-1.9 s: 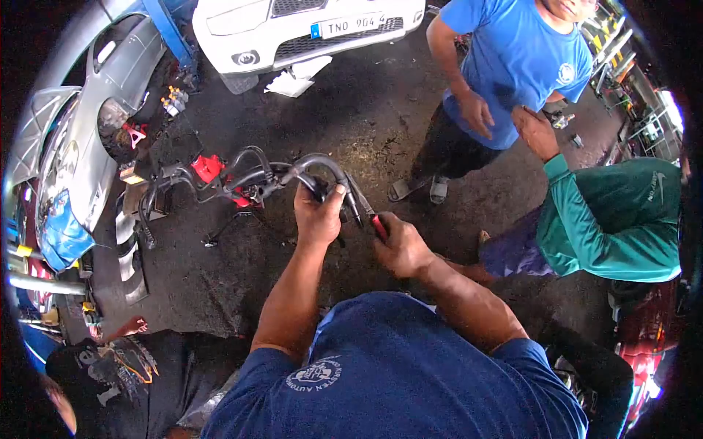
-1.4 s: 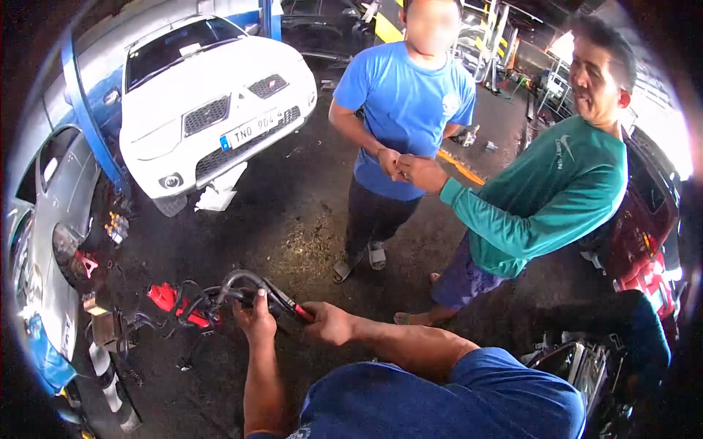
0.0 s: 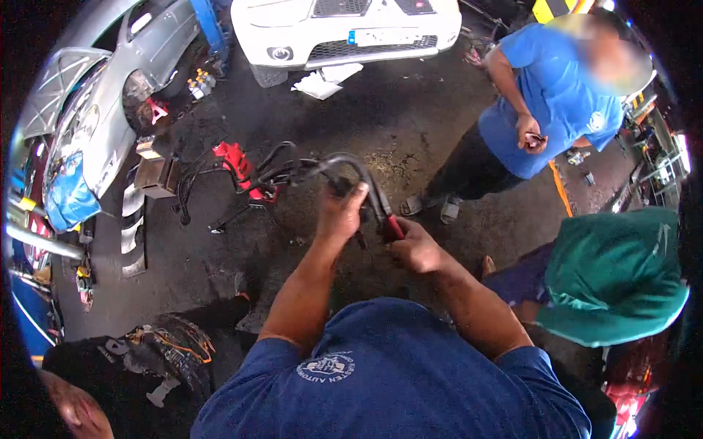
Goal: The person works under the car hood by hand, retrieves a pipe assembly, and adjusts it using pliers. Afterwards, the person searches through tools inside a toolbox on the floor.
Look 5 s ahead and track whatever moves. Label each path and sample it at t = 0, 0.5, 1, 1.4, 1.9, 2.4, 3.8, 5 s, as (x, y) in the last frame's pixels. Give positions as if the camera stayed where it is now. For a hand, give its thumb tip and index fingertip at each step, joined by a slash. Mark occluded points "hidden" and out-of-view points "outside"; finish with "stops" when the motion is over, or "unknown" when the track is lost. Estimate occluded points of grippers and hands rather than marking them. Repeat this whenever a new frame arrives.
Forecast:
black pipe and hose assembly: (299, 170) (255, 172) (251, 205) (242, 241) (270, 274) (305, 274) (290, 207) (288, 195)
red-handled long-nose pliers: (390, 218) (425, 196) (302, 195) (324, 231) (355, 279) (393, 282) (446, 199) (414, 210)
left hand: (365, 183)/(361, 181) (375, 205)/(368, 191) (368, 232)/(358, 218) (250, 258)/(260, 238) (272, 291)/(282, 264) (318, 257)/(325, 251) (265, 236)/(256, 185) (262, 195)/(285, 179)
right hand: (389, 248)/(381, 228) (421, 236)/(415, 216) (325, 222)/(318, 190) (326, 227)/(321, 214) (373, 264)/(363, 249) (405, 265)/(397, 261) (429, 224)/(429, 203) (399, 224)/(410, 205)

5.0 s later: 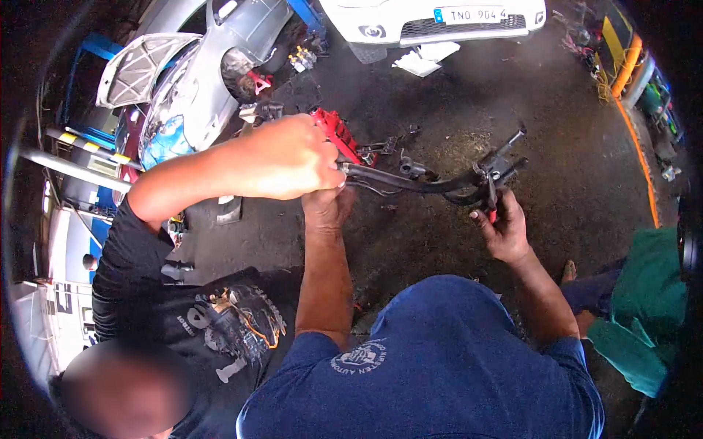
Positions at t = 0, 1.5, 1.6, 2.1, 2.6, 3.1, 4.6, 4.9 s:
black pipe and hose assembly: (362, 172) (341, 169) (341, 171) (343, 173) (345, 167) (361, 171) (338, 159) (345, 163)
red-handled long-nose pliers: (492, 203) (482, 225) (480, 229) (493, 210) (518, 110) (508, 113) (549, 169) (551, 184)
left hand: (331, 171)/(352, 159) (281, 187)/(279, 153) (316, 174)/(298, 139) (320, 177)/(300, 149) (322, 185)/(299, 156) (340, 185)/(318, 158) (329, 178)/(297, 131) (343, 178)/(309, 130)
right hand: (475, 215)/(488, 197) (479, 227)/(483, 201) (481, 233)/(484, 207) (476, 223)/(487, 202) (490, 131)/(486, 115) (486, 130)/(481, 120) (501, 176)/(508, 159) (499, 186)/(507, 163)

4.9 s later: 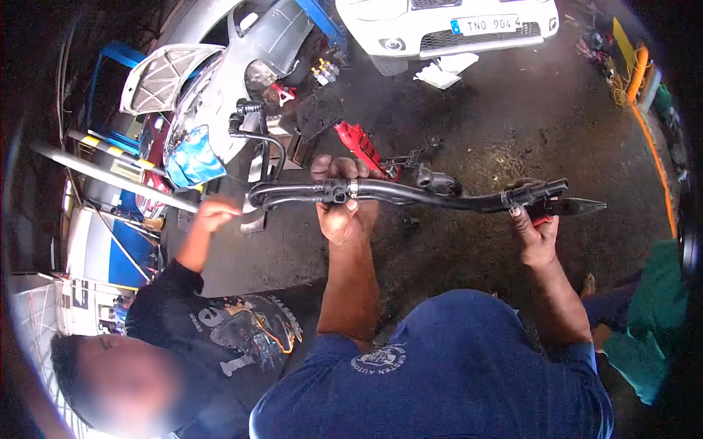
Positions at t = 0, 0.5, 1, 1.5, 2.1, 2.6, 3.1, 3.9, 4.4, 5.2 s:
black pipe and hose assembly: (362, 190) (361, 184) (314, 180) (268, 199) (225, 218) (192, 228) (181, 240) (163, 236) (163, 230) (170, 217)
red-handled long-nose pliers: (562, 209) (520, 182) (415, 148) (333, 149) (248, 165) (206, 192) (180, 164) hidden hidden hidden
left hand: (360, 206)/(328, 159) (358, 180)/(330, 175) (321, 182)/(305, 178) (266, 194)/(254, 197) (226, 220)/(221, 223) (191, 231)/(189, 235) (179, 241)/(180, 242) (158, 240)/(160, 239) (160, 232)/(161, 232) (169, 216)/(170, 216)
right hand: (511, 211)/(520, 188) (499, 193)/(496, 186) (401, 168)/(398, 157) (326, 168)/(325, 160) (249, 175)/(249, 174) (208, 196)/(209, 193) (181, 166)/(182, 162) (181, 149)/(183, 146) (160, 160)/(161, 156) (192, 198)/(196, 196)

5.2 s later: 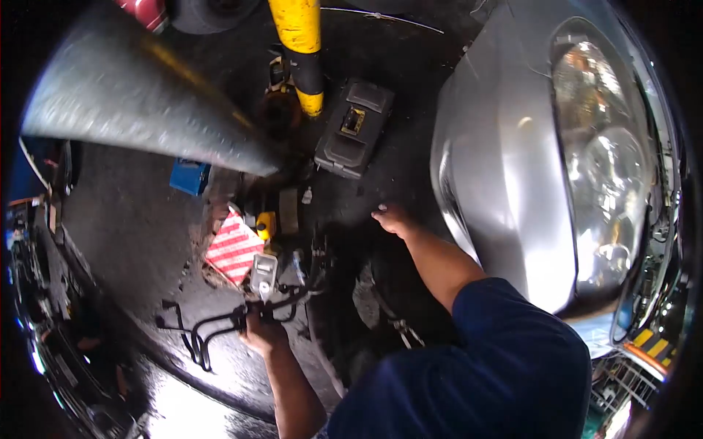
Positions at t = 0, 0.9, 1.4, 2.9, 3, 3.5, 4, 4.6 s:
black pipe and hose assembly: (258, 309) (262, 254) (249, 228) (252, 173) (251, 175) stops
dark plastic toolbox lid: (355, 123) (350, 110) (333, 105) (314, 123) stops
tool tray with sockets: hidden (374, 113) (374, 113) (388, 142) (396, 148) (398, 170) (394, 167) (381, 149)
left hand: (254, 307)/(256, 306) (244, 254)/(243, 252) (244, 224)/(239, 223) (244, 171)/(241, 166) (242, 172)/(237, 166) (239, 175)/(234, 168) stops
right hand: (372, 215)/(380, 208) (333, 164)/(351, 152) (320, 160)/(326, 142) (390, 135)/(402, 131) (397, 141)/(408, 139) (401, 172)/(405, 168) (401, 174)/(401, 165) (344, 158)/(340, 154)

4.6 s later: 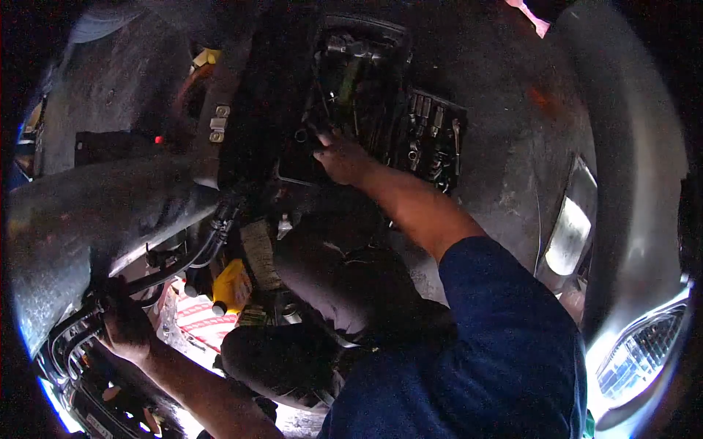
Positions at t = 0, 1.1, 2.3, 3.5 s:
hammer with green and black handle: (348, 82) (412, 36) (419, 45) (419, 45)
right hand: (327, 160)/(319, 152) (461, 29)/(467, 28) (332, 136)/(344, 119) (347, 96)/(365, 76)

